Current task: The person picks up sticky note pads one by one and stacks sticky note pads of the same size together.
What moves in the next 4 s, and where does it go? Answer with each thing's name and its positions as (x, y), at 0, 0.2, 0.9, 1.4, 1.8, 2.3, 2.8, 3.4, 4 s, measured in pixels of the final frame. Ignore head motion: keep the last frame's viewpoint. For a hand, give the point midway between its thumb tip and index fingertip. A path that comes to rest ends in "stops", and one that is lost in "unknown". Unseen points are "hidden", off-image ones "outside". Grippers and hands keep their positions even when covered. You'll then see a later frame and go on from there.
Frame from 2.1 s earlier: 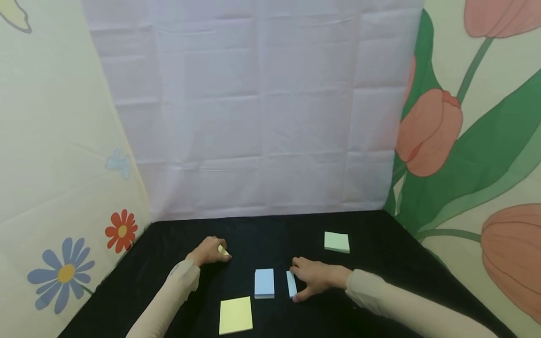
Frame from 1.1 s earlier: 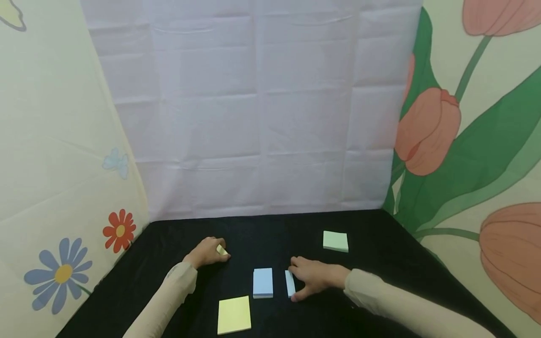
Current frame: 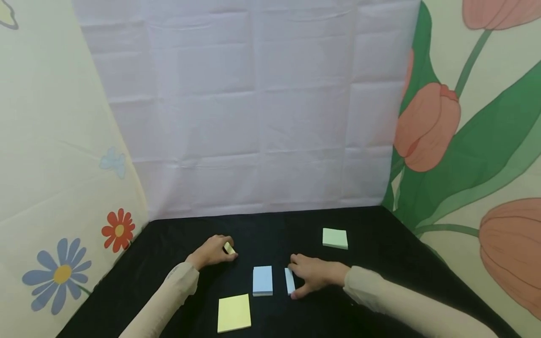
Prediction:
narrow yellow sticky note pad: (229, 248) (232, 249) (238, 253) (243, 253) (249, 255) (254, 255) (264, 258) (273, 262) (282, 268)
left hand: (246, 252) (250, 253) (255, 257) (260, 256) (266, 258) (271, 259) (281, 262) (290, 267) (300, 273)

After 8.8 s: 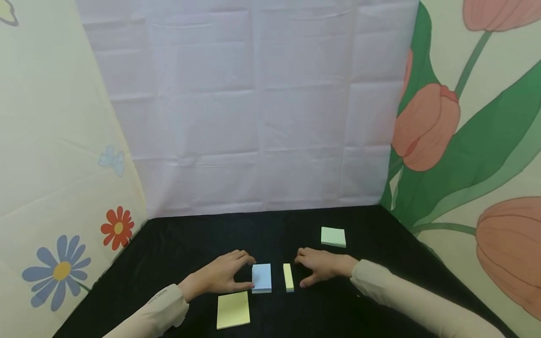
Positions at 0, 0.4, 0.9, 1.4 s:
left hand: (266, 275) (258, 290) (256, 299) (254, 304)
right hand: (309, 276) (310, 270) (311, 267) (314, 261)

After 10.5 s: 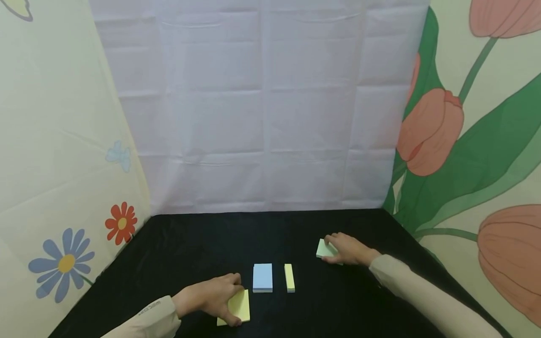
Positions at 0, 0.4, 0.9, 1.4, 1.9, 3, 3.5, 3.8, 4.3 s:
green square sticky note pad: (329, 250) (326, 253) (322, 256) (317, 262) (315, 267) (315, 274) stops
right hand: (335, 253) (332, 257) (328, 261) (324, 267) (322, 272) (321, 279) stops

